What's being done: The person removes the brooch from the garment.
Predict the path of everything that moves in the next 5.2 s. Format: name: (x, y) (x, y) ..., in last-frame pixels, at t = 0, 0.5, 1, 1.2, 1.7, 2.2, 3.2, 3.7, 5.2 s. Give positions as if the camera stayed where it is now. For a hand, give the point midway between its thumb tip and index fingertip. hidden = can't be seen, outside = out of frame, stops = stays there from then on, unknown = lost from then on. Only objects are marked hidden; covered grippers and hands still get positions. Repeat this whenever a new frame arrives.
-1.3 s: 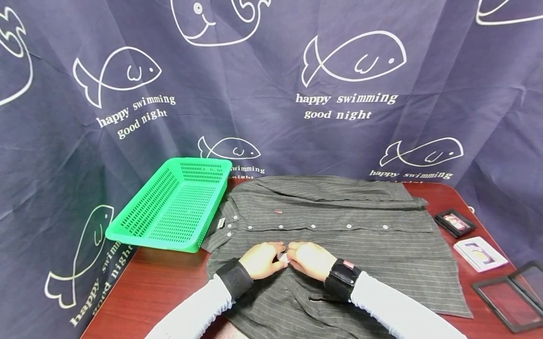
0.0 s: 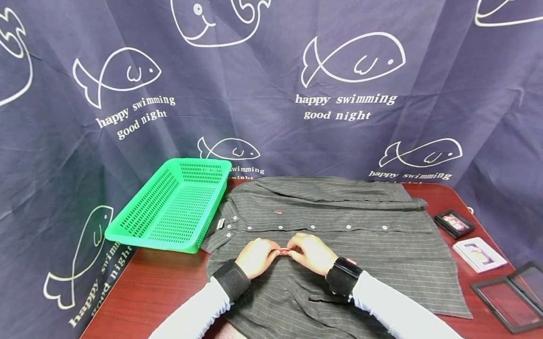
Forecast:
round red brooch: (284, 251) (285, 252) (286, 250) (286, 250) (286, 254) (287, 256) (290, 249) (296, 230) (307, 218)
right hand: (295, 253) (297, 254) (298, 253) (298, 253) (298, 255) (299, 257) (301, 249) (308, 232) (318, 220)

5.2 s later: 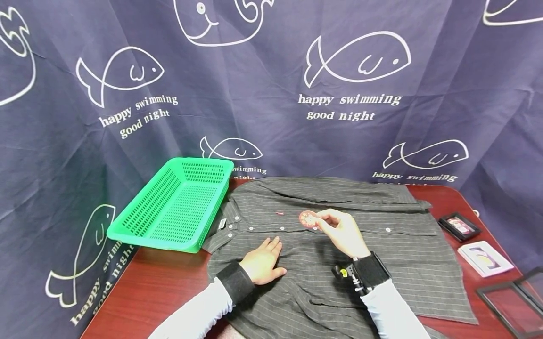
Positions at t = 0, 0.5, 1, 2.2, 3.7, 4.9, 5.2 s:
left hand: (287, 259) (289, 253) (293, 231) (300, 224) (297, 225) (305, 224) (304, 224)

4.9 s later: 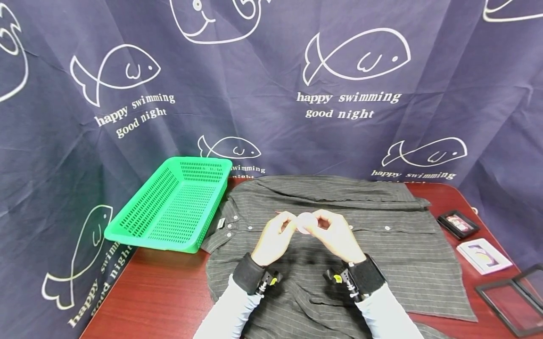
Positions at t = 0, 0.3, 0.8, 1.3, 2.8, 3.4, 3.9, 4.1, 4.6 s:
right hand: (312, 226) (312, 227) (312, 226) (312, 225) (311, 225) (319, 218) (324, 217) (322, 222) (312, 228)

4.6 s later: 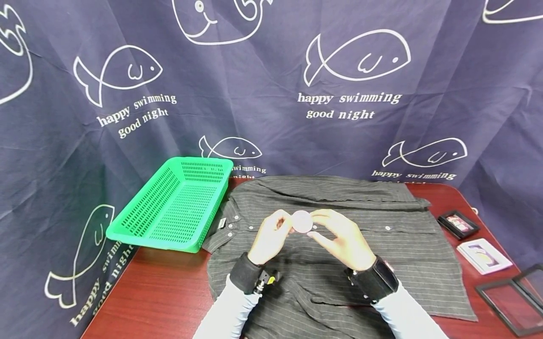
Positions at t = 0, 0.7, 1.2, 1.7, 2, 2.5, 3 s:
round red brooch: (302, 221) (302, 221) (302, 222) (310, 223) (319, 221) (350, 225) (387, 231)
left hand: (299, 224) (299, 224) (300, 225) (302, 220) (298, 218) (286, 220) (280, 238)
right hand: (313, 228) (314, 228) (317, 230) (325, 229) (333, 225) (364, 228) (403, 237)

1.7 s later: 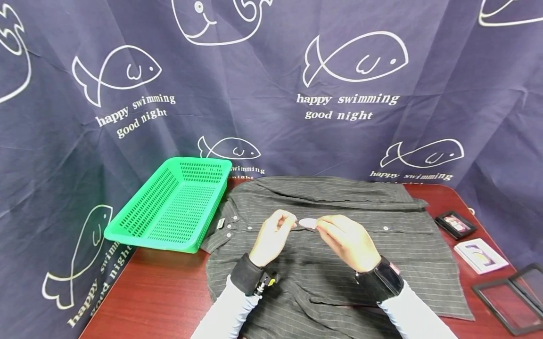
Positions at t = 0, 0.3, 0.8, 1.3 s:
round red brooch: (309, 223) (318, 221) (349, 225) (385, 231)
left hand: (301, 220) (297, 218) (284, 221) (279, 238)
right hand: (324, 228) (332, 225) (362, 228) (401, 237)

